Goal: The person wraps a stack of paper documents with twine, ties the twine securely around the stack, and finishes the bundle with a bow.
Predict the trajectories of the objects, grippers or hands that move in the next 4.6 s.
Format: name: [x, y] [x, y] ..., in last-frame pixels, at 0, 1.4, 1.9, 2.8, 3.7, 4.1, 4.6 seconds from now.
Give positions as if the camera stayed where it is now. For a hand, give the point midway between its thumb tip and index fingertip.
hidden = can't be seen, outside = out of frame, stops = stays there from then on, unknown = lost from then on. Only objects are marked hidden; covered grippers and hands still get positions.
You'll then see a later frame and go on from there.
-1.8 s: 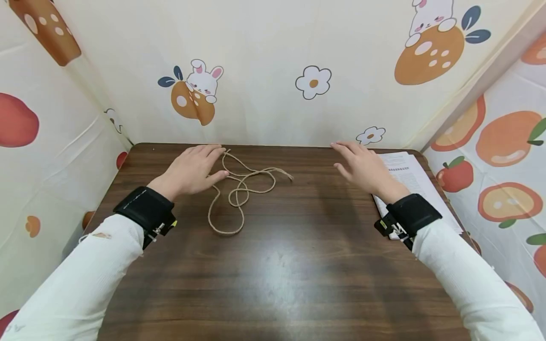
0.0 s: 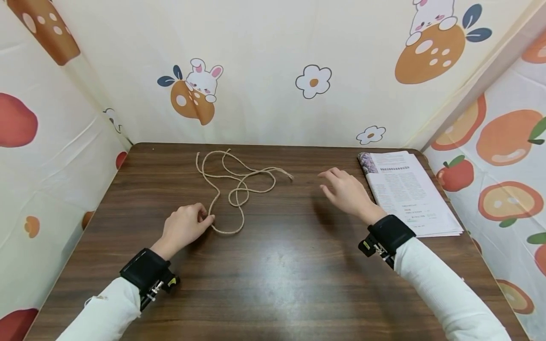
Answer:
length of tan twine: [239, 189] [239, 193] [242, 197] [256, 214] [262, 212] [265, 211] [268, 206]
left hand: [207, 219] [232, 237] [237, 245] [224, 237] [207, 225] [197, 222] [182, 217]
right hand: [321, 181] [273, 212] [255, 233] [275, 225] [308, 208] [326, 206] [350, 201]

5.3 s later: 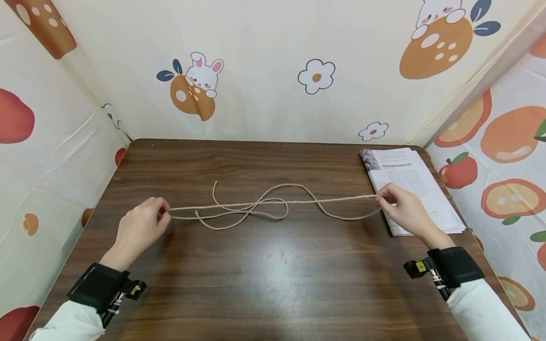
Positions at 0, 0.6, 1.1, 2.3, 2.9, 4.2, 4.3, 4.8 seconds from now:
length of tan twine: [273, 203] [284, 195] [278, 222] [274, 221] [275, 221] [303, 232] stops
left hand: [163, 215] [143, 206] [141, 223] [208, 225] [214, 231] [214, 232] [213, 233] [206, 234]
right hand: [381, 199] [422, 194] [407, 220] [346, 216] [347, 218] [495, 213] [502, 216] [515, 230]

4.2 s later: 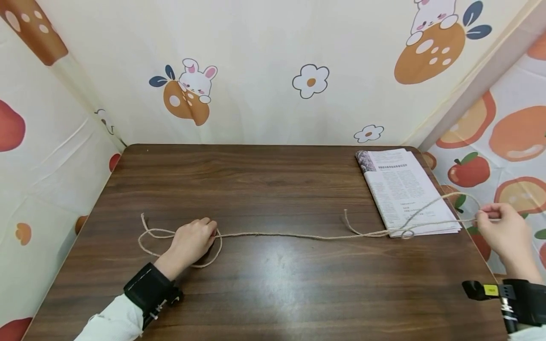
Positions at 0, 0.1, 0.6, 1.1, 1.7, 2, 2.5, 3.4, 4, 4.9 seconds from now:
left hand: [210, 239] [209, 239] [202, 241] [201, 240] [207, 257] [206, 262] [203, 263] [185, 252] [197, 239] [210, 233]
right hand: [488, 215] [495, 219] [507, 232] [488, 242] [402, 230] [387, 234] [389, 238] [453, 246] [406, 244] [356, 261]

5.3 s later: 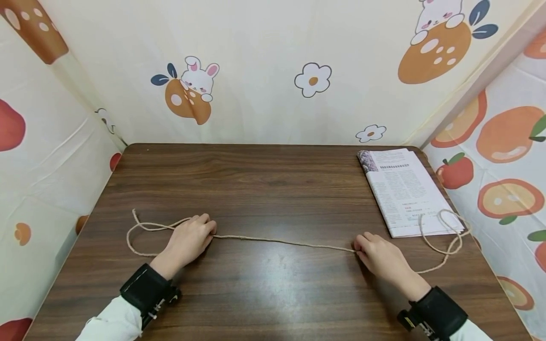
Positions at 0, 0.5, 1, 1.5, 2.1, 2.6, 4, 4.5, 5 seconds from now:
length of tan twine: [290, 242] [285, 239] [283, 234] [288, 234] [319, 226] stops
left hand: [211, 237] [207, 242] [206, 238] [214, 234] [267, 219] [321, 214] [381, 204] [390, 203] [387, 203]
right hand: [361, 254] [356, 236] [356, 229] [354, 229] [372, 212] [405, 197] unknown

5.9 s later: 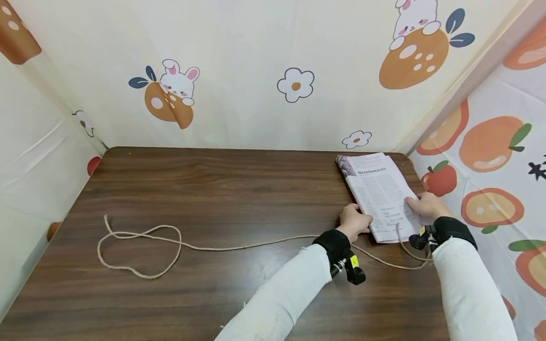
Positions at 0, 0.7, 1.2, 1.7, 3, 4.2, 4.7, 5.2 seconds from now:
stack of printed papers: [382, 196] [375, 191] [375, 190] [377, 180] [301, 171] [273, 222] [269, 243] [266, 250]
left hand: [370, 215] [361, 207] [363, 204] [357, 204] [277, 198] [235, 244] [229, 265] [228, 274]
right hand: [414, 203] [404, 195] [405, 194] [406, 185] [336, 170] [310, 226] [306, 248] [304, 254]

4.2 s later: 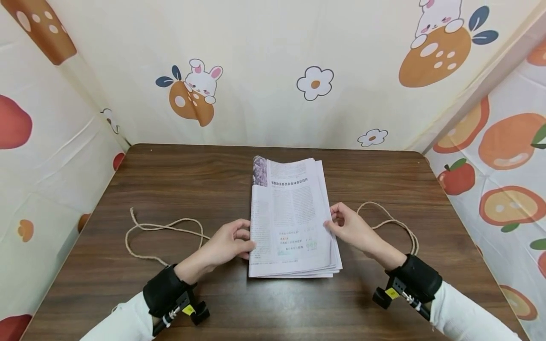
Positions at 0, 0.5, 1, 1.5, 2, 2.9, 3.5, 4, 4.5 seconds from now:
length of tan twine: [201, 231] [201, 231] [201, 231] [201, 231] [201, 231] [201, 231] [224, 242] [224, 240] [228, 238]
stack of printed papers: [293, 217] [289, 238] [285, 244] stops
left hand: [256, 237] [250, 258] [249, 266] [245, 263] [241, 264] [191, 223] [182, 224] [189, 214] [215, 203]
right hand: [329, 222] [325, 243] [322, 249] [323, 249] [326, 249] [332, 245] [329, 246] [326, 249] [316, 241]

